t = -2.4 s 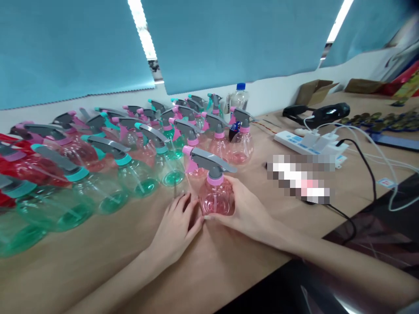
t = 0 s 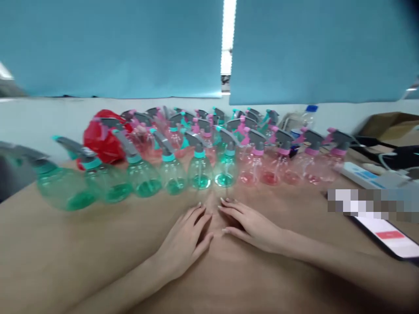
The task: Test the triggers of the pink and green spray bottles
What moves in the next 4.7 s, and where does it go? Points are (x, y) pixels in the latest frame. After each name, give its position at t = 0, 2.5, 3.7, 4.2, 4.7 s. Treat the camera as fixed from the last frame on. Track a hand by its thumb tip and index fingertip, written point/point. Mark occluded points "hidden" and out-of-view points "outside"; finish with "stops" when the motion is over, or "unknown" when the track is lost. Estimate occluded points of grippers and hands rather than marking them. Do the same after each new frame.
green spray bottle: (62, 183) (110, 220) (265, 204) (268, 202) (272, 201)
right hand: (224, 231)/(219, 208) (94, 258)/(104, 197) (267, 188)/(263, 179) unknown

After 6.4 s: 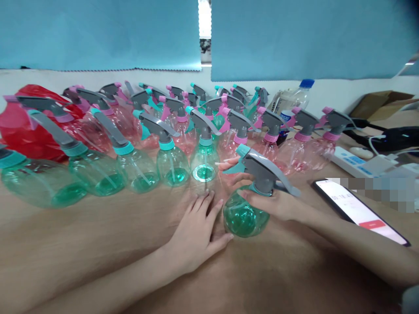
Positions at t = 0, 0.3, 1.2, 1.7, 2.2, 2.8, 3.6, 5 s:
right hand: (240, 192)/(229, 198) (240, 191)/(232, 201) (243, 190)/(245, 194) (245, 193)/(240, 185) (245, 193)/(233, 187) (243, 190)/(225, 185) (244, 192)/(236, 196) (246, 191)/(247, 195)

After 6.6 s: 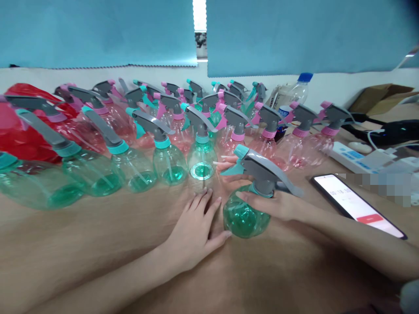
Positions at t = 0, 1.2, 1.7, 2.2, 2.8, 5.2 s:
right hand: (240, 193)/(228, 197) (245, 194)/(234, 198) (244, 190)/(246, 195) (245, 196)/(223, 185) (243, 192)/(218, 180) unknown

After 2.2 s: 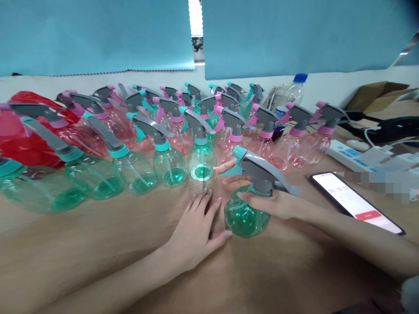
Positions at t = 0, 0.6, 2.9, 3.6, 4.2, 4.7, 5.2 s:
green spray bottle: (250, 205) (249, 204) hidden (250, 204) (245, 207) (154, 255) outside
left hand: (230, 233)/(222, 201) (229, 233)/(222, 202) (229, 233)/(222, 201) (228, 235)/(223, 199) (230, 243)/(225, 200) (183, 268)/(164, 216) outside

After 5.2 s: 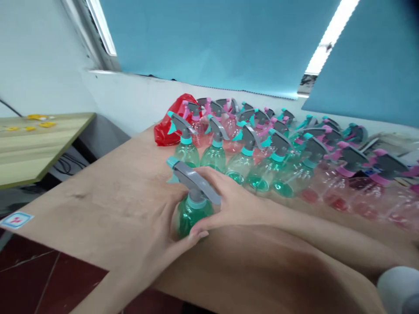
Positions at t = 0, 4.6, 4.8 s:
green spray bottle: (194, 212) (293, 158) (293, 158)
green spray bottle: (187, 150) (396, 234) (390, 234)
left hand: (201, 226)/(188, 195) (309, 247)/(311, 219) (310, 249)/(313, 221)
right hand: (192, 238)/(185, 175) (395, 222)/outside (385, 220)/(393, 219)

